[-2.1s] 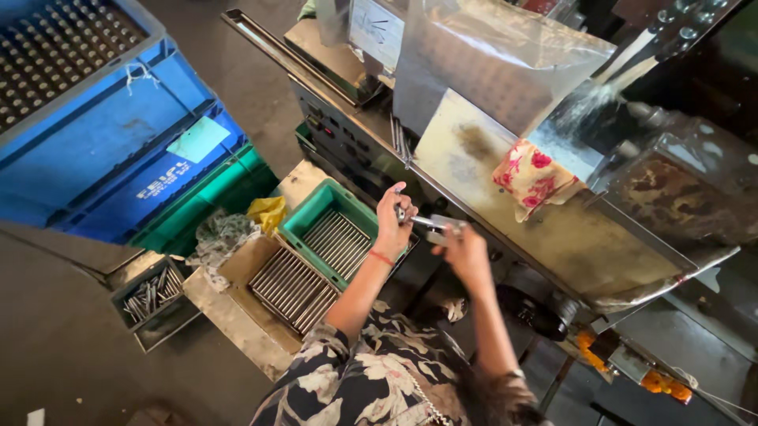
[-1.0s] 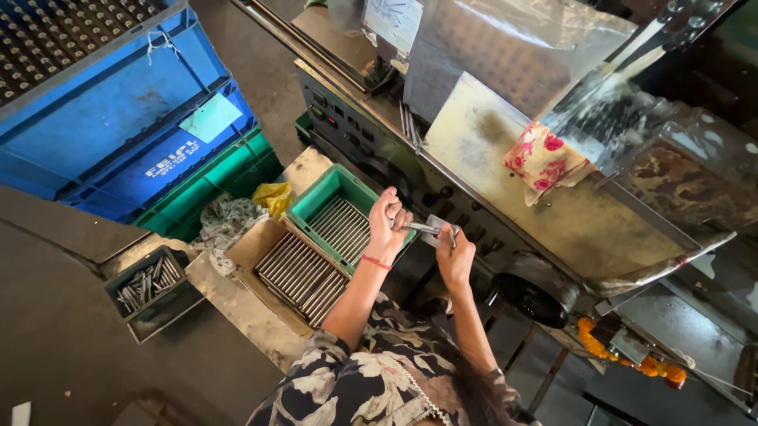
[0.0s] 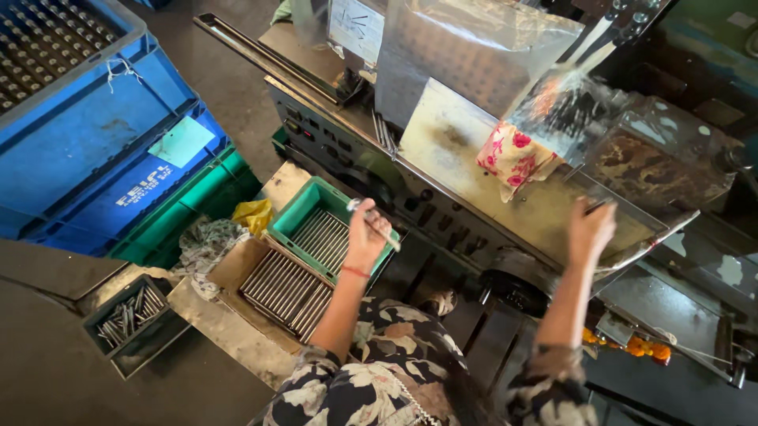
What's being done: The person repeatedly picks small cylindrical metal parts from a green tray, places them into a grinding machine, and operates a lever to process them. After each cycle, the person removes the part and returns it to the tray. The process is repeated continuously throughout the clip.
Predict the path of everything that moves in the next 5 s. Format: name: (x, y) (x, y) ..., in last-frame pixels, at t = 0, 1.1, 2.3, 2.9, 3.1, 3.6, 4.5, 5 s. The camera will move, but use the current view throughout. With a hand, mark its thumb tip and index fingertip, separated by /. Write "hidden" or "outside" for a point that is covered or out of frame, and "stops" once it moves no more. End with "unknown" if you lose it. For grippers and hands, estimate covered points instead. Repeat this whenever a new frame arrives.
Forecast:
steel shaft: (379, 228) (387, 223) (367, 244) hidden hidden hidden hidden hidden
steel shaft: hidden hidden hidden hidden hidden (364, 259) (426, 276) (415, 269)
ring-shaped driving dog clamp: (355, 206) (399, 225) (413, 194) (439, 252) (437, 258) (420, 247) (434, 275) (437, 243)
flat metal snap gauge: (596, 206) (612, 193) stops
left hand: (367, 197)/(369, 207) (410, 214)/(393, 230) (381, 242)/(370, 236) (313, 295)/(307, 288) (311, 294)/(306, 292) (353, 266)/(352, 251) (437, 287)/(435, 271) (453, 249)/(445, 246)
right hand: (581, 197)/(593, 201) (427, 225)/(417, 235) (430, 203)/(427, 200) (456, 258)/(454, 255) (454, 264)/(452, 261) (438, 256)/(436, 250) (455, 265)/(450, 284) (458, 260)/(462, 253)

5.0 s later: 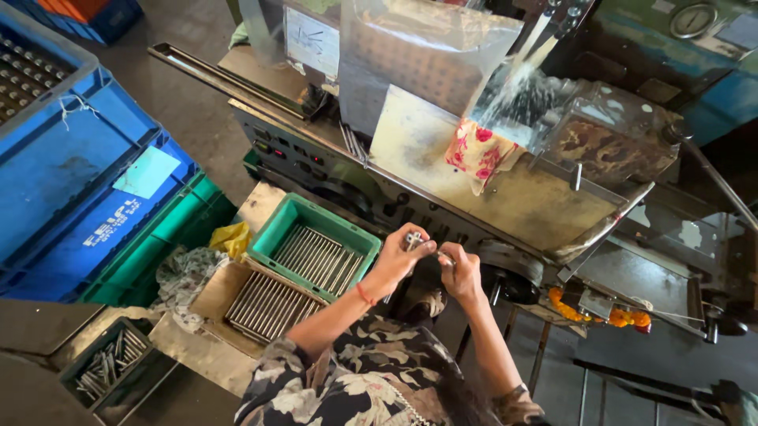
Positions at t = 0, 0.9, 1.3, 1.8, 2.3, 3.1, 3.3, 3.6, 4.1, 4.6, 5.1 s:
steel shaft: (400, 269) (409, 271) (435, 251) (511, 185) (525, 97) (532, 84) (527, 76) (522, 68) stops
steel shaft: hidden hidden hidden (518, 68) (518, 68) (519, 71) (514, 73) (509, 73) (511, 73) (543, 105) (464, 189)
ring-shaped driving dog clamp: (418, 241) (434, 247) (466, 225) (550, 156) (520, 72) (518, 56) (509, 57) (503, 57) (502, 57) (522, 34) hidden
ring-shaped driving dog clamp: hidden hidden hidden hidden (508, 51) (510, 58) (501, 62) (491, 61) (492, 61) (542, 79) (440, 181)
flat metal snap gauge: (576, 176) (576, 176) (576, 176) (576, 176) (576, 176) (576, 176) (576, 176) (576, 176) (576, 176) (564, 171) (495, 189)
long metal tailstock lever: (721, 185) (721, 185) (721, 185) (721, 185) (712, 186) (712, 188) (713, 190) (714, 189) (716, 181) (721, 168) (721, 168)
left hand: (433, 244)/(426, 243) (445, 255)/(439, 252) (474, 226)/(466, 226) (554, 155)/(547, 162) (540, 60)/(529, 59) (544, 61)/(526, 55) (536, 60)/(513, 53) (528, 54)/(502, 51) (526, 51)/(501, 50) (534, 71)/(544, 87) (436, 160)/(438, 154)
right hand: (441, 255)/(443, 248) (447, 279)/(443, 277) (477, 254)/(472, 267) (550, 195)/(548, 203) outside/(750, 230) outside/(751, 231) outside/(746, 234) outside/(747, 234) (752, 212)/outside (558, 170)/(569, 181) (491, 183)/(486, 187)

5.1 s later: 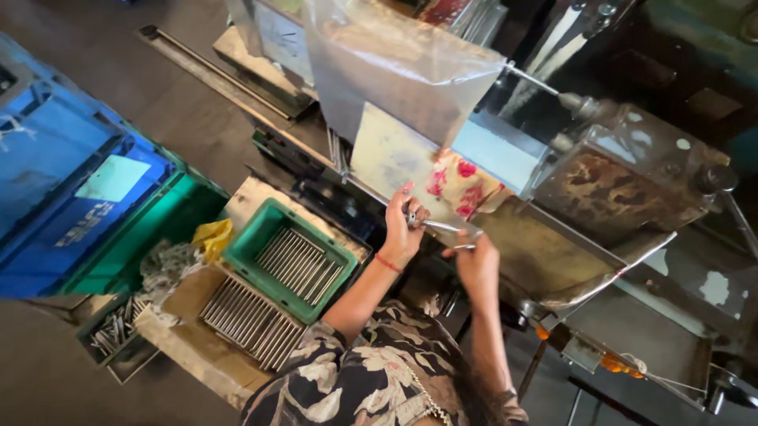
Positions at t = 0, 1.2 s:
steel shaft: (439, 226) (385, 282)
ring-shaped driving dog clamp: (411, 218) (355, 274)
flat metal snap gauge: (465, 240) (400, 299)
left hand: (408, 194)/(412, 185) (354, 243)/(346, 256)
right hand: (464, 231)/(460, 231) (405, 293)/(406, 299)

